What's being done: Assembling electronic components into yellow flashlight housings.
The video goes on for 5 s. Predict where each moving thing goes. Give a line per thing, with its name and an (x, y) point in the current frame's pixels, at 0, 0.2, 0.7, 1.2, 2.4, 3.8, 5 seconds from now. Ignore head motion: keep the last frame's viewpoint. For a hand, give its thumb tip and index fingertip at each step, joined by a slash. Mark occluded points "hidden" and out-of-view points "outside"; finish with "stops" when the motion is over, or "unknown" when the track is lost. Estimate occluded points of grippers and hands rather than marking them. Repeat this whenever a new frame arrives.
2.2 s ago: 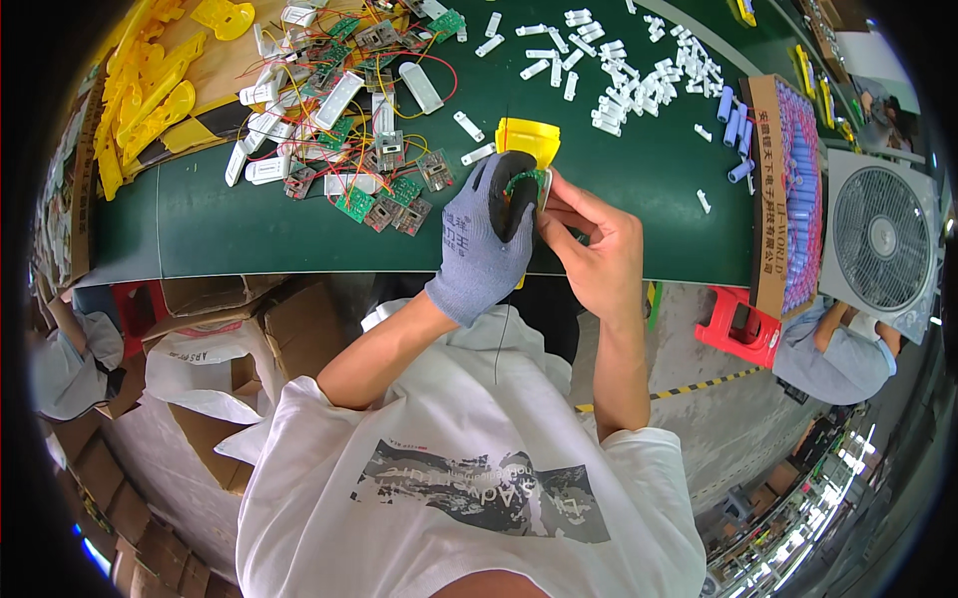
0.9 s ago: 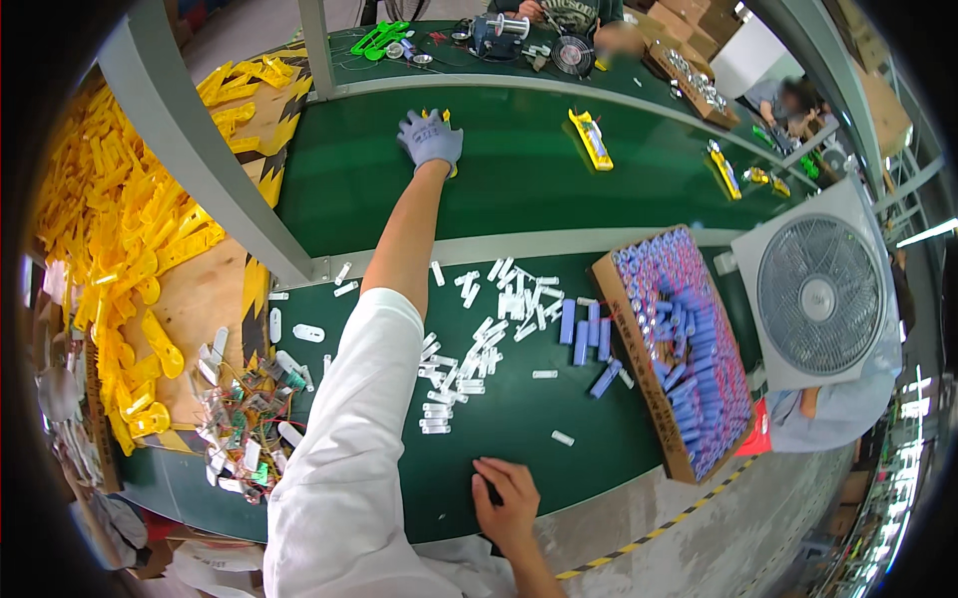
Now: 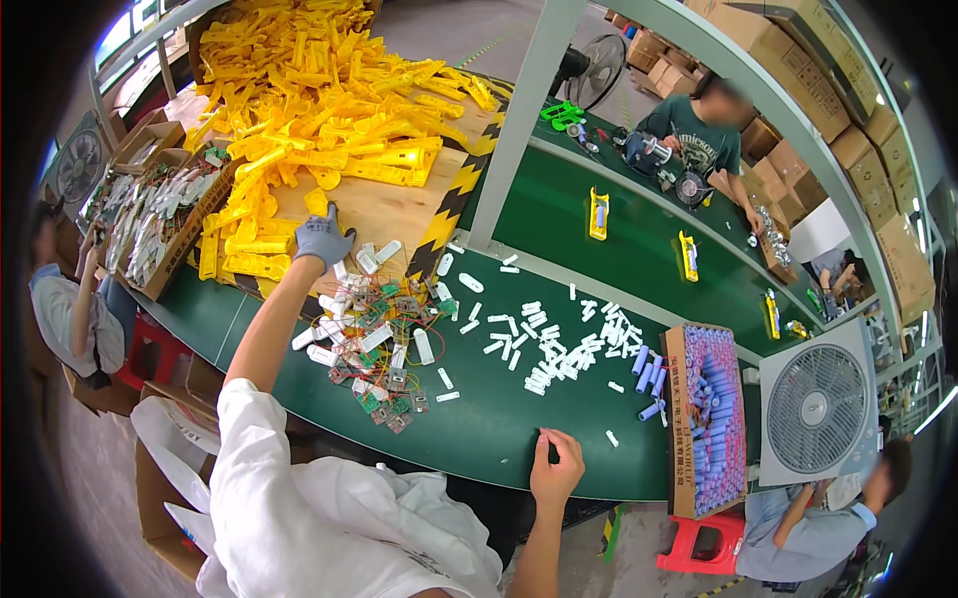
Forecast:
yellow flashlight housing: (317, 206) (315, 212) (259, 281) (340, 427) (434, 370) (419, 372) (478, 336)
green circuit board with wired white piece: (448, 306) (448, 306) (446, 308) (530, 299) (535, 416) (507, 428) (531, 476)
left hand: (352, 233)/(328, 198) (324, 234)/(307, 196) (259, 327)/(238, 281) (318, 388)/(366, 376) (441, 379)/(430, 345) (429, 384)/(411, 351) (477, 349)/(467, 312)
right hand: (546, 437)/(546, 434) (548, 430)/(548, 427) (462, 295)/(469, 284) (556, 304)/(564, 305) (523, 412)/(530, 412) (499, 435)/(506, 442) (512, 481)/(526, 455)

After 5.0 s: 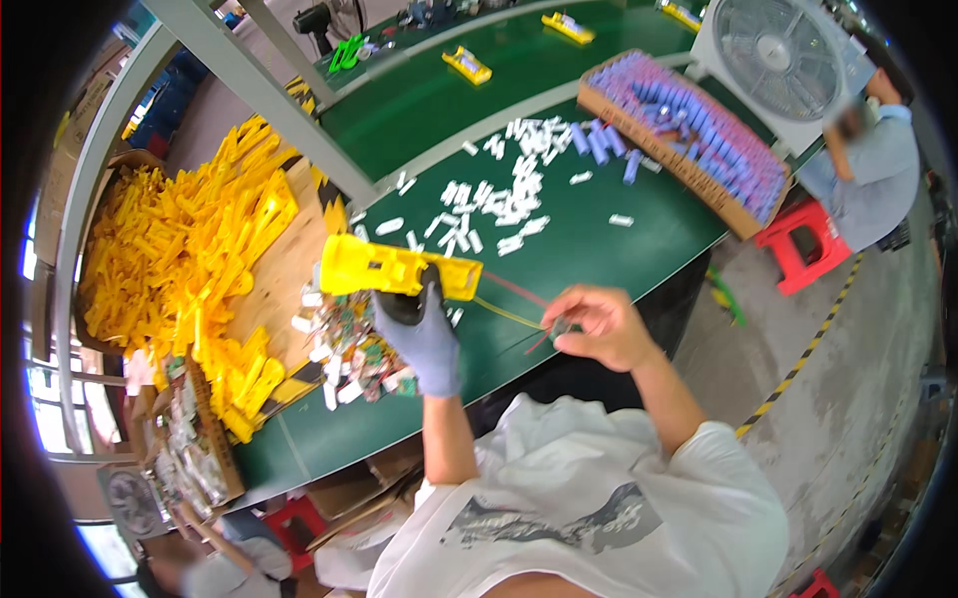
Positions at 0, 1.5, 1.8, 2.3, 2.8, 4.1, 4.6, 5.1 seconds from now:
yellow flashlight housing: (398, 271) (498, 324) (496, 323) (506, 324) (509, 321) (521, 315) (549, 321) (544, 321)
green circuit board with wired white piece: (560, 327) (495, 304) (498, 302) (500, 306) (505, 303) (501, 313) hidden hidden
left hand: (427, 277)/(390, 261) (478, 319)/(482, 296) (485, 316)/(484, 300) (490, 317)/(493, 305) (493, 314)/(496, 301) (506, 354)/(465, 334) (529, 332)/(527, 320) (521, 341)/(520, 328)
right hand: (558, 345)/(547, 313) (502, 291)/(502, 289) (518, 279)/(516, 289) (514, 297)/(524, 304) (521, 300)/(527, 307) (558, 323)/(558, 292) (566, 330)/(566, 304) (619, 232)/(629, 228)

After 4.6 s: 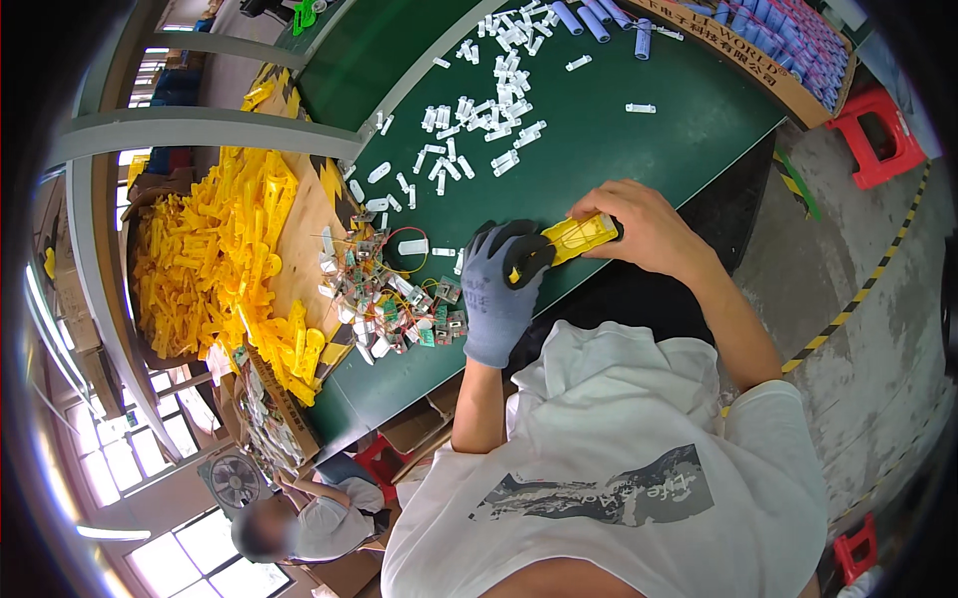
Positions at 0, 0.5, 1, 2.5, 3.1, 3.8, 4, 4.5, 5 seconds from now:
small white plastic clip: (641, 108) (637, 109) (638, 122) (609, 209) (616, 213) (589, 221) (593, 218) (589, 218) hidden
purple cylindrical battery: (642, 40) (642, 40) (642, 40) (642, 40) (642, 40) (642, 40) (648, 46) (653, 97) (581, 227)
left hand: (543, 258)/(537, 244) (538, 267)/(531, 255) (549, 271)/(537, 258) (561, 268)/(546, 250) (556, 269)/(542, 254) (548, 272)/(538, 258) (553, 269)/(542, 255) (554, 259)/(543, 249) (552, 261)/(542, 251)
right hand: (590, 249)/(586, 218) (644, 119)/(657, 112) (656, 124)/(656, 114) (621, 200)/(614, 196) (620, 201)/(616, 196) (617, 194)/(606, 181) (659, 46)/(642, 33) (652, 106)/(655, 84) (593, 235)/(578, 220)

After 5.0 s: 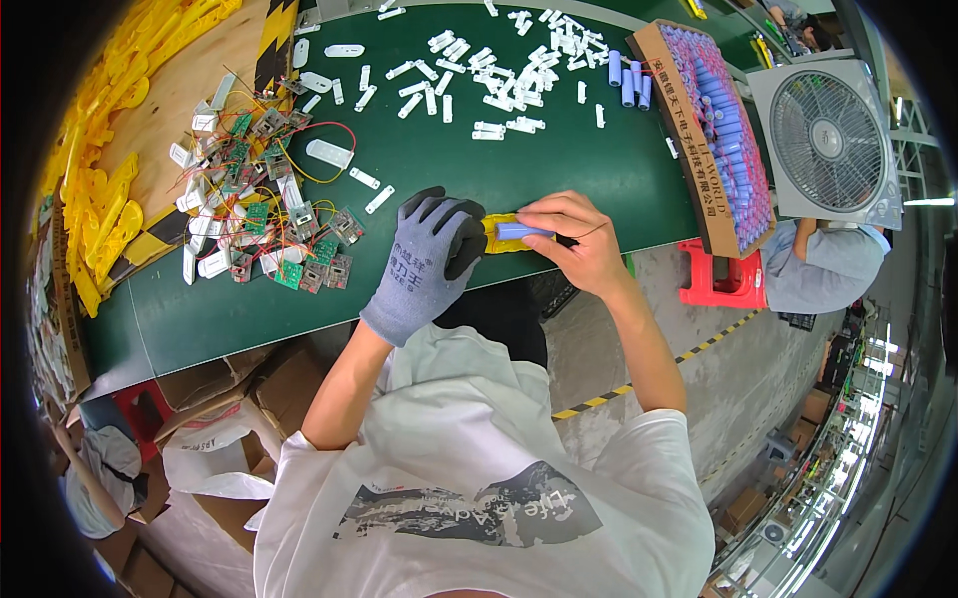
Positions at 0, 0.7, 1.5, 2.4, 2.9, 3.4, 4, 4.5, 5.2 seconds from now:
yellow flashlight housing: (494, 233) (476, 235) (434, 236) (437, 237) (437, 240) (436, 240) (434, 239) (434, 243) (456, 159)
green circuit board with wired white piece: hidden (461, 231) (432, 212) (435, 214) (430, 216) (425, 224) (423, 221) (421, 225) (444, 120)
purple cylindrical battery: (522, 230) (510, 236) hidden hidden hidden hidden hidden hidden (465, 194)
small white plastic clip: hidden hidden hidden (523, 176) (475, 217) (450, 218) (446, 218) (447, 219) hidden
left hand: (469, 247)/(474, 233) (456, 308)/(438, 256) (437, 220)/(437, 199) (439, 220)/(445, 200) (434, 224)/(437, 200) (430, 227)/(433, 203) (428, 227)/(425, 200) (426, 231)/(434, 208) (457, 122)/(445, 98)
right hand: (523, 242)/(520, 222) (511, 253)/(510, 216) (471, 43)/(469, 35) (543, 168)/(533, 166) (459, 228)/(458, 233) (447, 240)/(445, 202) (448, 238)/(446, 207) (449, 238)/(446, 210) (486, 204)/(491, 154)

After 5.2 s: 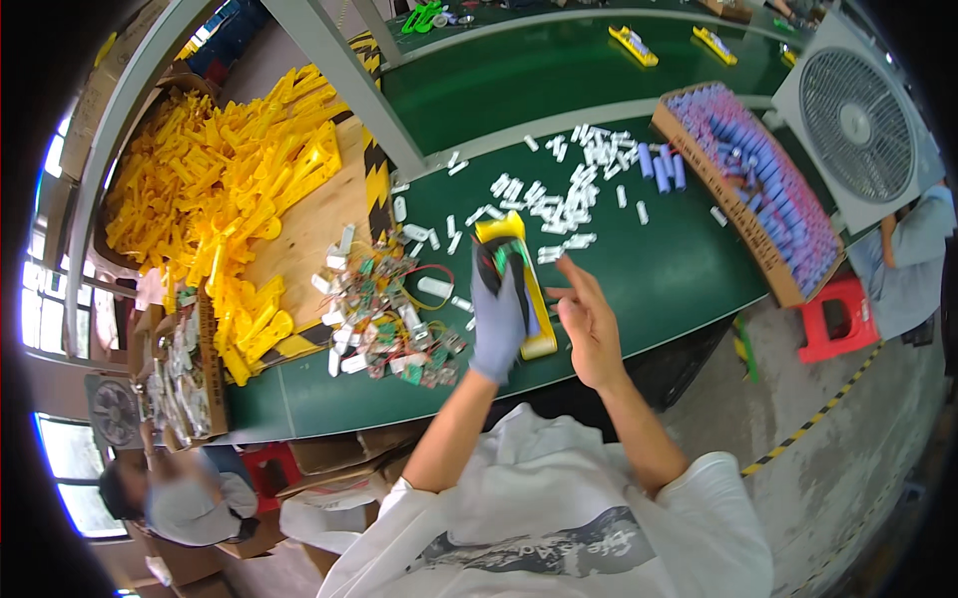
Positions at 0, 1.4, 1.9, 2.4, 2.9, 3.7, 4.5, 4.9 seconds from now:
yellow flashlight housing: (518, 286) (489, 71) (489, 71) (489, 71) (489, 71) (489, 71) hidden hidden
yellow flashlight housing: (265, 338) hidden (268, 338) (354, 387) (460, 411) (386, 329) (396, 301) (427, 334)
green circuit board with wired white piece: (434, 287) (434, 287) (434, 287) (445, 282) (432, 262) (591, 342) (537, 404) (503, 434)
left hand: (516, 256)/(505, 238) (277, 297)/(269, 278) (264, 323)/(245, 302) (362, 433)/(329, 416) (464, 455)/(438, 398) (417, 326)/(406, 316) (430, 300)/(419, 288) (467, 333)/(425, 309)
right hand: (549, 315)/(548, 275) (563, 318)/(564, 315) (558, 309)/(557, 306) (454, 287)/(463, 260) (452, 265)/(451, 251) (594, 357)/(589, 329) (573, 413)/(560, 404) (552, 356)/(561, 345)

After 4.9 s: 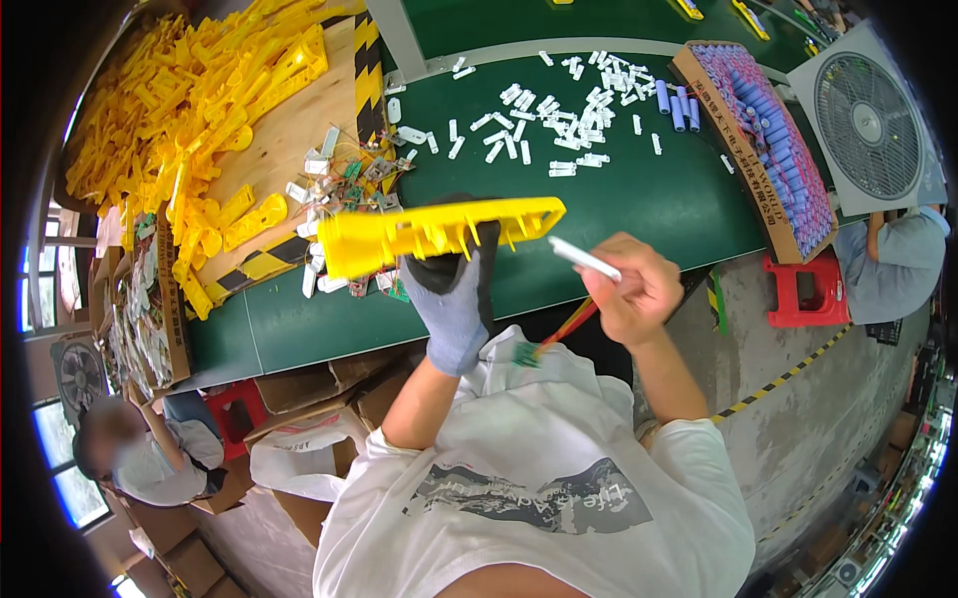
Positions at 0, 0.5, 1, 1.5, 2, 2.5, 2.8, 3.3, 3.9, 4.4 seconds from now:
yellow flashlight housing: (440, 235) (469, 281) (485, 220) (487, 225) (543, 253) (551, 255) (547, 258) (545, 259) (539, 230) (568, 257)
green circuit board with wired white piece: (528, 354) (539, 313) (539, 291) (610, 258) (565, 228) (561, 232) (550, 231) (545, 234) (529, 220) hidden
left hand: (481, 239)/(432, 210) (512, 254)/(498, 237) (520, 241)/(491, 204) (502, 249)/(488, 212) (537, 248)/(535, 210) (534, 235)/(551, 227) (536, 236)/(546, 236) (532, 242)/(542, 242) (525, 244)/(512, 218) (564, 273)/(568, 254)
right hand: (581, 270)/(593, 258) (556, 254)/(571, 238) (539, 263)/(589, 215) (595, 275)/(590, 236) (568, 233)/(569, 234) (561, 233)/(568, 234) (556, 232)/(567, 237) (563, 233)/(567, 245) (573, 282)/(584, 248) (593, 282)/(595, 249)

